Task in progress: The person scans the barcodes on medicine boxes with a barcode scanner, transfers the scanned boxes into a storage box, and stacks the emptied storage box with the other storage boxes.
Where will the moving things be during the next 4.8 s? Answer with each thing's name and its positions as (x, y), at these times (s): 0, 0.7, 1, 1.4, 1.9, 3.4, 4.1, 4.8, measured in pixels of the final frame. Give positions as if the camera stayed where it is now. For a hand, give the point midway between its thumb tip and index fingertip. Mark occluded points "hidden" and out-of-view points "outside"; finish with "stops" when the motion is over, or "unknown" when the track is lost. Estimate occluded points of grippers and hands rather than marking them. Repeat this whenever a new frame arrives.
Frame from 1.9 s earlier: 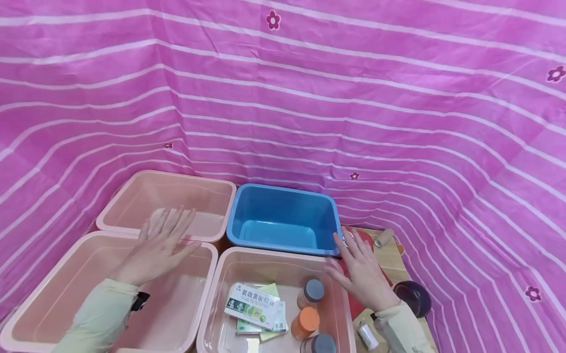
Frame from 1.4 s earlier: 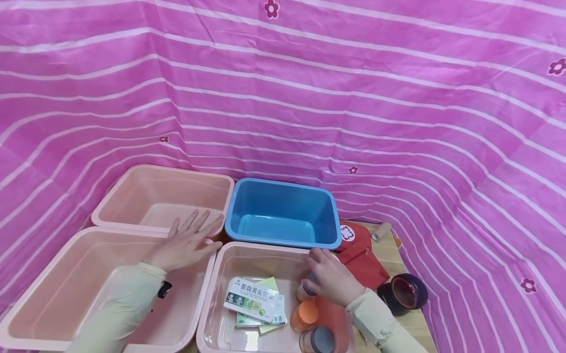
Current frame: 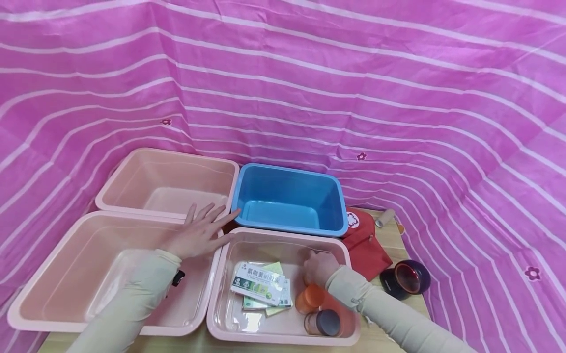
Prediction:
small bottle with gray cap: (310, 274) (310, 266) (321, 256) (357, 252) (404, 268) (409, 276) (388, 250) (315, 197)
right hand: (309, 281) (305, 267) (320, 256) (359, 249) (403, 263) (411, 277) (390, 249) (312, 193)

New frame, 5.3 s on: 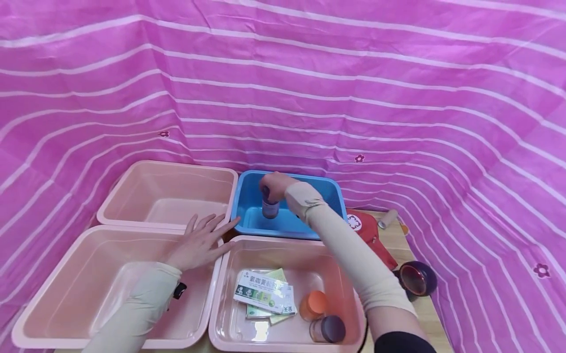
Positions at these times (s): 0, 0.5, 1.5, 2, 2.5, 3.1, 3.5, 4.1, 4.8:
small bottle with gray cap: (270, 204) (254, 208) (253, 203) stops
orange bottle: (313, 305) (313, 305) (313, 306) (310, 304) (311, 275) (384, 248) (411, 270) (416, 275) (414, 279)
right hand: (261, 198) (248, 193) (297, 305) (305, 316) (305, 276) (384, 246) (411, 265) (421, 277) (419, 282)

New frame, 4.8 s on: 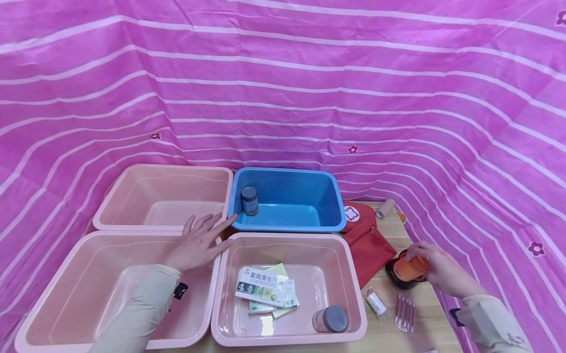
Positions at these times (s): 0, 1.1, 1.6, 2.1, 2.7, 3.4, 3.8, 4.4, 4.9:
orange bottle: (411, 267) (351, 217) (305, 198) (276, 198) (258, 218) stops
small bottle with gray cap: (330, 320) (330, 320) (330, 320) (330, 320) (330, 320) (330, 320) (330, 320) (327, 320) (313, 306)
right hand: (416, 270) (350, 213) (300, 192) (268, 193) (260, 192) (297, 272) (314, 317) (324, 325) (313, 312)

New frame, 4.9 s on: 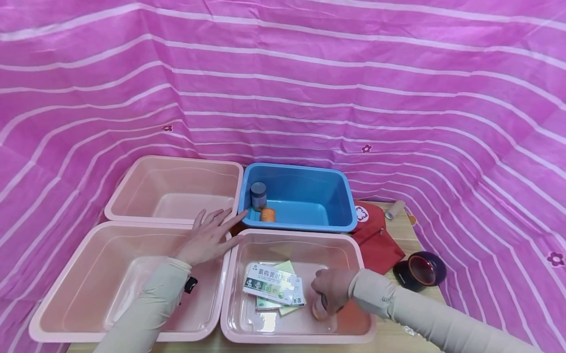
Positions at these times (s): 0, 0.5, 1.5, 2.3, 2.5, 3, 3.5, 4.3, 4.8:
small bottle with gray cap: (322, 307) (321, 266) (420, 263) (428, 271) (427, 271) (415, 254) (372, 218) (300, 191) (284, 189)
right hand: (322, 313) (319, 267) (419, 254) (436, 258) (434, 258) (416, 243) (372, 207) (292, 181) (277, 179)

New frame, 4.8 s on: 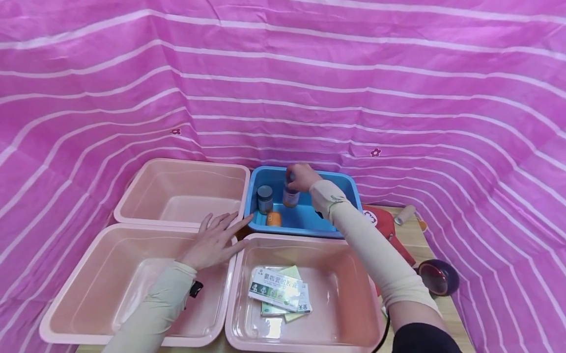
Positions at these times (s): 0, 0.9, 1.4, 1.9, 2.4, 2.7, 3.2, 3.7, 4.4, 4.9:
small bottle with gray cap: (291, 193) (308, 217) stops
white medicine box with dark green picture strip: (275, 288) (275, 288) (273, 287) (273, 290) (277, 269) (302, 254) (379, 241) (412, 268) (417, 273) (412, 271)
right hand: (284, 183) (264, 258) (264, 288) (262, 285) (274, 270) (302, 256) (377, 241) (412, 269) (420, 275) (413, 273)

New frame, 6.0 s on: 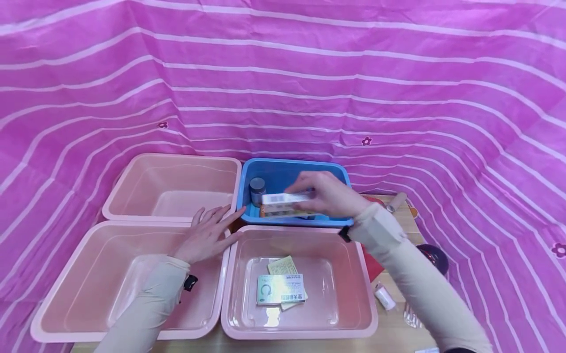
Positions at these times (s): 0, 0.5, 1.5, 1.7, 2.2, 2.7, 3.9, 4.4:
white medicine box with dark green picture strip: (287, 205) (207, 183) (186, 204) stops
mint green and white medicine box with letter C: (281, 288) (281, 288) (281, 288) (281, 288) (281, 289) (277, 301) (279, 274) (295, 259)
right hand: (283, 204) (201, 179) (246, 244) (256, 270) (269, 289) (266, 298) (269, 262) (291, 247)

